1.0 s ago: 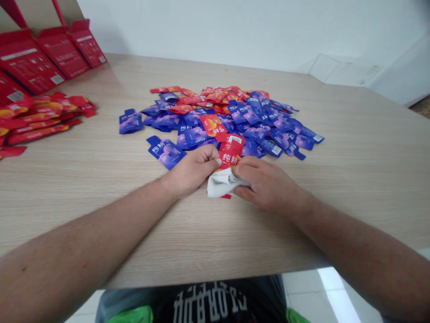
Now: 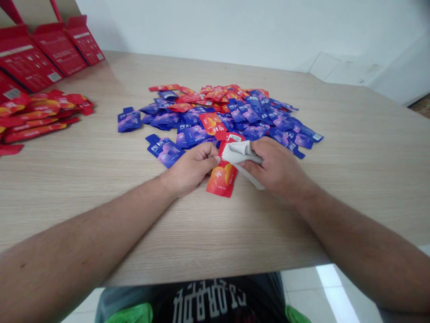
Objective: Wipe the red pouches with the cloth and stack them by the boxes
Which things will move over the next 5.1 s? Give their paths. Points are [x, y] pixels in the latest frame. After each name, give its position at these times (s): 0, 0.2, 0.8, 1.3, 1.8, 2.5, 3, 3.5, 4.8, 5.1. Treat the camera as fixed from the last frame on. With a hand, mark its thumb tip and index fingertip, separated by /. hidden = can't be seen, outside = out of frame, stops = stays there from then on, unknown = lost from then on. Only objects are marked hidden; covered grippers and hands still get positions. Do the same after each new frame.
white cloth: [240, 156] [224, 183] [233, 165] [241, 157] [237, 162] [232, 168] [240, 157] [240, 159] [241, 157] [231, 175]
right hand: [237, 167]/[246, 164] [232, 182]/[239, 179] [235, 173]/[242, 170] [238, 166]/[247, 164] [236, 170]/[246, 168] [235, 176]/[243, 174] [237, 167]/[247, 164] [236, 167]/[246, 165] [237, 167]/[247, 165] [235, 180]/[241, 177]

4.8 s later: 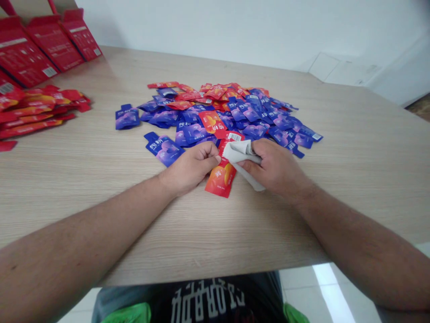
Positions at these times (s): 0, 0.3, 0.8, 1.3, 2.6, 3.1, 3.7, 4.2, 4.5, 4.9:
white cloth: [241, 156] [231, 174] [236, 163] [244, 155] [240, 186] [240, 187] [231, 186] [227, 188] [227, 189] [227, 212]
red pouch: [222, 173] [220, 173] [221, 174] [222, 173] outside hidden hidden hidden hidden hidden
red pouch: [234, 137] [234, 137] [234, 137] [234, 137] [234, 137] [234, 137] [234, 137] [236, 148] [242, 152] [245, 156]
left hand: [225, 161]/[218, 161] [226, 160]/[218, 162] [226, 161]/[218, 162] [226, 161]/[218, 161] outside outside [197, 142]/[199, 143] [216, 159]/[221, 154] [226, 165]/[229, 161] [229, 159]/[229, 159]
right hand: [237, 166]/[247, 164] [235, 179]/[241, 176] [235, 172]/[243, 170] [238, 163]/[247, 161] [234, 186]/[236, 182] [233, 186]/[236, 182] [227, 190]/[234, 184] [226, 193]/[232, 186] [226, 194]/[232, 187] [229, 222]/[235, 209]

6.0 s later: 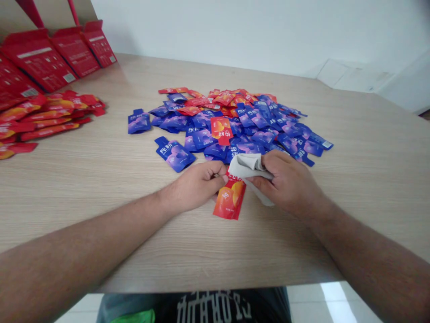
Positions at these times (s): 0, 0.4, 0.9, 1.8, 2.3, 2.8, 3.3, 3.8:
white cloth: [247, 170] [239, 183] [245, 172] [233, 187] [227, 206] [227, 206] [235, 184] [242, 175]
red pouch: [230, 196] [228, 196] [229, 195] [227, 192] [230, 183] [230, 183] [228, 192] [228, 192]
right hand: [248, 176]/[259, 175] [245, 188]/[250, 185] [246, 181]/[253, 180] [242, 193]/[247, 191] [239, 205]/[240, 202] [240, 204]/[241, 201] [243, 191]/[246, 187] [245, 183]/[249, 180]

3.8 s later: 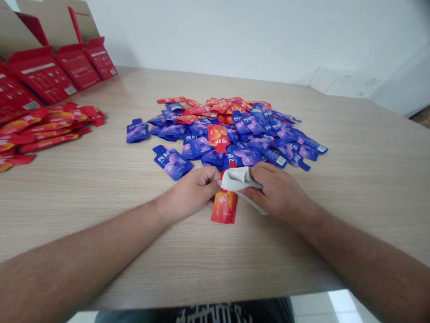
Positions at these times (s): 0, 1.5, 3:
white cloth: [239, 181] [227, 212] [239, 182]
red pouch: [226, 199] [227, 189] [226, 201]
right hand: [243, 189]/[247, 186] [240, 209]/[242, 207] [243, 190]/[247, 187]

